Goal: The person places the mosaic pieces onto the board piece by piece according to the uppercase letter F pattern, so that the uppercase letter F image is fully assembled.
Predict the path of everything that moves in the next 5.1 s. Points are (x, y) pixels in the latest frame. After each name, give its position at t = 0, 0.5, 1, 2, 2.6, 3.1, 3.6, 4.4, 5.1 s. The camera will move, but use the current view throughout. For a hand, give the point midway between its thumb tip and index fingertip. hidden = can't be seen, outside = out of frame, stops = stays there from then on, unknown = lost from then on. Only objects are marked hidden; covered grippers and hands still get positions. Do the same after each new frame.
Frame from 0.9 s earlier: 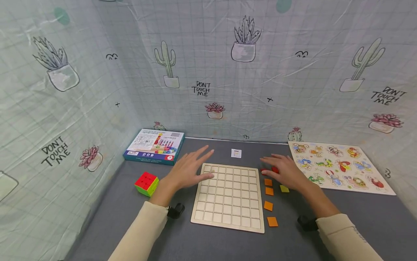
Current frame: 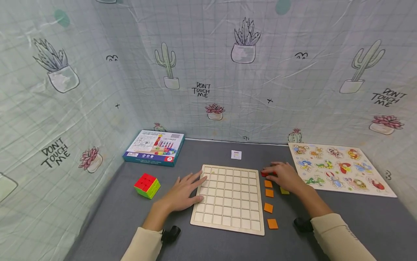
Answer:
red square mosaic tile: (264, 173) (264, 174) (264, 172) (258, 166) (234, 176) (223, 176) stops
right hand: (264, 175) (264, 175) (264, 173) (258, 167) (233, 180) (221, 179) stops

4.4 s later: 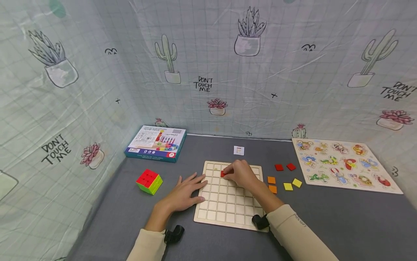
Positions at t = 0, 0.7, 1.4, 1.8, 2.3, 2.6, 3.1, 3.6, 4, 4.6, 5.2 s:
red square mosaic tile: (279, 167) (279, 167) (279, 167) (279, 167) (279, 167) (278, 168) (278, 168) (278, 168) (277, 164) (272, 167) (257, 173)
right hand: (222, 176) (223, 177) (245, 174) (269, 169) (276, 169) (276, 170) (278, 170) (278, 170) (278, 165) (273, 168) (258, 173)

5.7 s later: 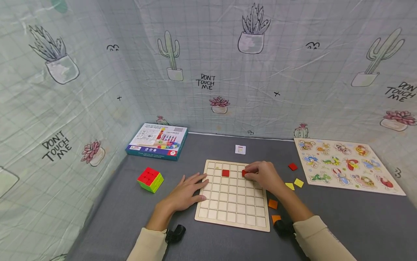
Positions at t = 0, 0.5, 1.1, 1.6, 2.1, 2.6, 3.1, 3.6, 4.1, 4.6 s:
red square mosaic tile: (244, 173) (234, 173) stops
right hand: (244, 174) (234, 174) (232, 175) (232, 175) (232, 175) (233, 176) (247, 173) (272, 171) (289, 167) (291, 169)

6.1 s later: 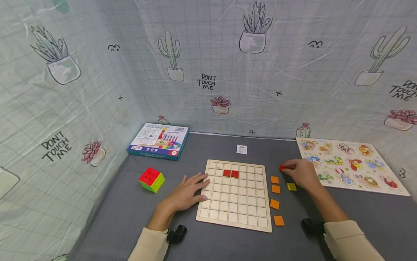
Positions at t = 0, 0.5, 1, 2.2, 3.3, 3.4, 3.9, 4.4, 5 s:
red square mosaic tile: (282, 168) (264, 172) (247, 175) (242, 175) stops
right hand: (282, 169) (264, 173) (246, 175) (241, 177) (244, 176) (247, 175) (268, 172) (272, 181) (274, 183)

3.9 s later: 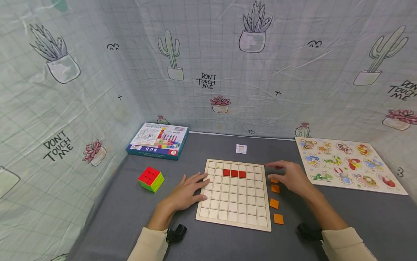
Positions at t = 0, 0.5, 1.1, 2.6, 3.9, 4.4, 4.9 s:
orange square mosaic tile: (274, 181) (274, 179) (274, 179) (240, 181) (225, 179) stops
right hand: (267, 172) (272, 181) (273, 182) (240, 182) (224, 182) stops

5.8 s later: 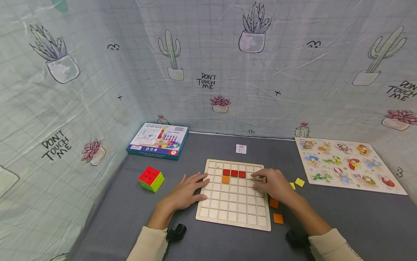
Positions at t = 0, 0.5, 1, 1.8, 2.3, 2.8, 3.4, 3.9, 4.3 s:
orange square mosaic tile: (275, 188) (275, 188) (275, 188) (273, 186) (263, 182) (241, 186) (225, 187) stops
right hand: (251, 182) (270, 187) (273, 191) (273, 188) (263, 184) (239, 186) (224, 189) stops

